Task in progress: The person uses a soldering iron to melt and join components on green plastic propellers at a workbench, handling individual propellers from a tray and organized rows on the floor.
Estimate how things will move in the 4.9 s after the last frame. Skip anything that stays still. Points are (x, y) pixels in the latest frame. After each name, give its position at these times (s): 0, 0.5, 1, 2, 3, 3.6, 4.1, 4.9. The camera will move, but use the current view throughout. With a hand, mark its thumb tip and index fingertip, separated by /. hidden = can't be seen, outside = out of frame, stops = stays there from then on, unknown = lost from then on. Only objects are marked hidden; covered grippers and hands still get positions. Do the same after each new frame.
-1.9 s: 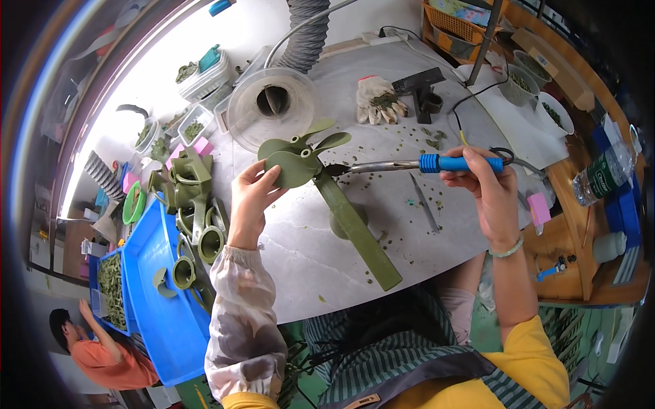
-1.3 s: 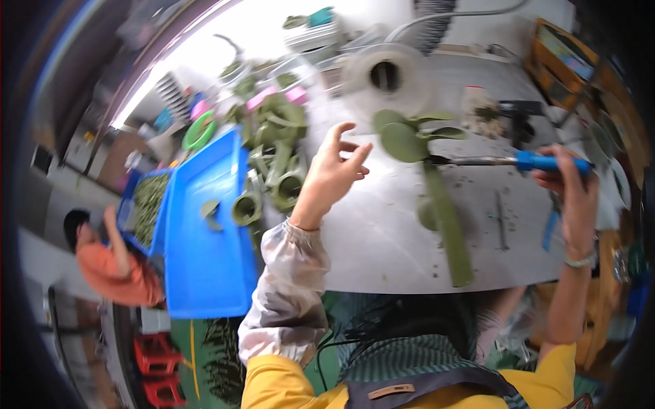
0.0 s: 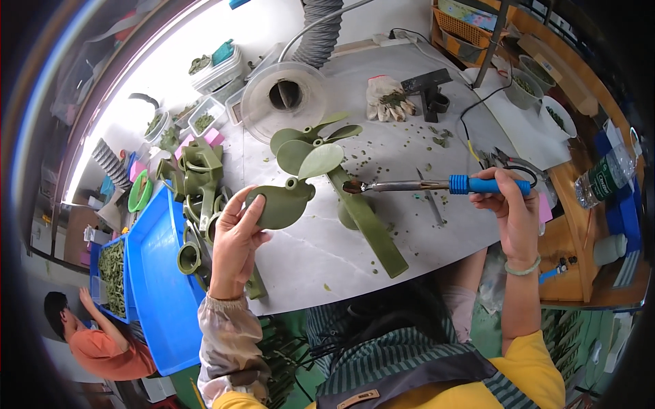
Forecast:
blue-handled soldering iron: (448, 185) (434, 186) (423, 183) stops
green plastic propeller: (292, 190) (320, 173) stops
left hand: (260, 202)/(261, 189) (292, 180)/(294, 172) (293, 176)/(293, 165) stops
right hand: (504, 172)/(487, 175) (484, 179)/(466, 180) (469, 179)/(452, 179) (467, 177)/(448, 176) stops

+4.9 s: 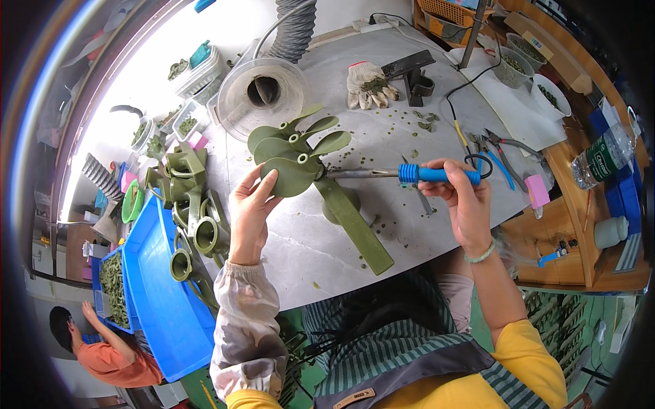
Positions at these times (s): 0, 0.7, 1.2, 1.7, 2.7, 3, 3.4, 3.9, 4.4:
blue-handled soldering iron: (401, 173) (400, 169) (400, 170) (411, 164) (403, 150) (403, 151) (484, 120) (443, 57) (432, 61)
right hand: (451, 164)/(431, 166) (451, 160)/(432, 161) (452, 161)/(431, 163) (463, 155)/(443, 157) (463, 111)/(445, 121) (469, 112)/(453, 123) (530, 108)/(516, 112) (471, 45)/(464, 47) (477, 61)/(467, 63)

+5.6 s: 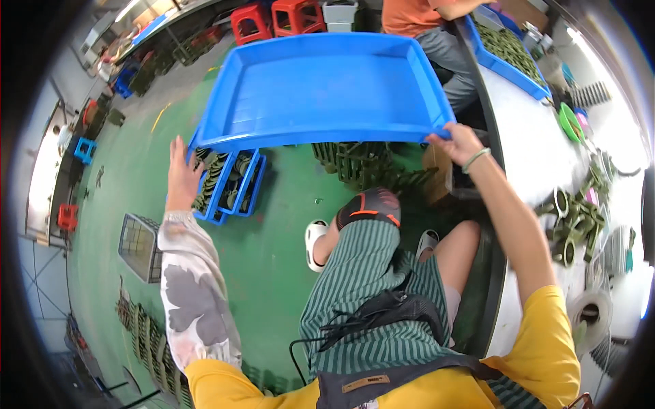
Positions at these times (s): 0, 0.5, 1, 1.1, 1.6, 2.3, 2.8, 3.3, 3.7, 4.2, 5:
empty blue plastic tray: (322, 92) (351, 118) (365, 126) stops
blue tray of green propellers: (208, 182) (208, 182) (224, 173) (222, 173) (231, 193) (561, 187) (540, 152) (545, 149) (552, 150) (538, 139) (559, 155)
green plastic ring housing with arm: (553, 204) (553, 204) (553, 204) (553, 204) (553, 204) (553, 204) (553, 204) (553, 204) (548, 224) (551, 244) (551, 244)
right hand: (448, 128)/(441, 129) (438, 162)/(436, 164) (446, 158)/(445, 171) (422, 170)/(423, 181) (273, 192)/(278, 195) (502, 219)/(493, 207) (537, 169)/(530, 170) (534, 213)/(538, 209) (510, 218)/(513, 216) (515, 383)/(517, 384) outside

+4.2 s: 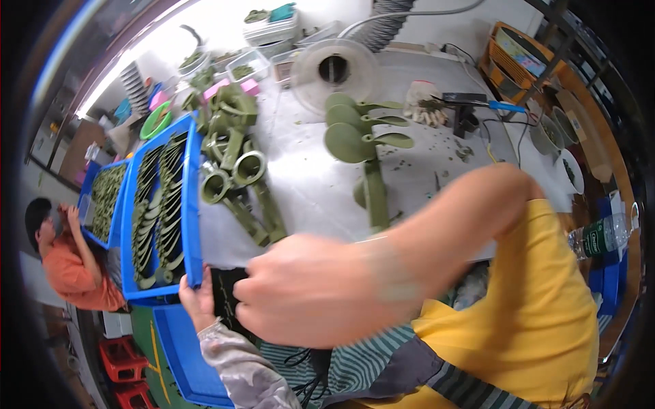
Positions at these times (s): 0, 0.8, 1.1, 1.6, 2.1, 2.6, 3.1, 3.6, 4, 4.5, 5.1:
blue-handled soldering iron: (490, 104) (497, 113) (509, 101) (528, 111) (524, 123) (519, 132) (514, 140) (512, 172) (501, 223) (465, 229) (439, 210)
bunch of green propellers: hidden hidden hidden (156, 233) (136, 213) (213, 128) (242, 129) stops
green plastic propeller: hidden hidden hidden hidden hidden hidden (220, 151) (219, 139) (357, 162) (356, 157) (358, 156)
left hand: (189, 269)/(200, 262) (175, 275)/(195, 284) (172, 268)/(160, 243) (170, 233)/(171, 218) (122, 221)/(118, 214) (188, 137)/(187, 132) (209, 158)/(186, 140) (199, 156)/(196, 144) (330, 157)/(334, 151) (334, 150)/(338, 144) (335, 149)/(339, 143)
right hand: (294, 300)/(299, 293) (515, 106)/(510, 110) (527, 102)/(523, 103) (548, 116)/(544, 115) (546, 129)/(542, 131) (540, 139)/(536, 141) (539, 151)/(533, 147) (544, 182)/(535, 179) (539, 231)/(526, 228) (507, 241)/(494, 235) (482, 224)/(467, 217)

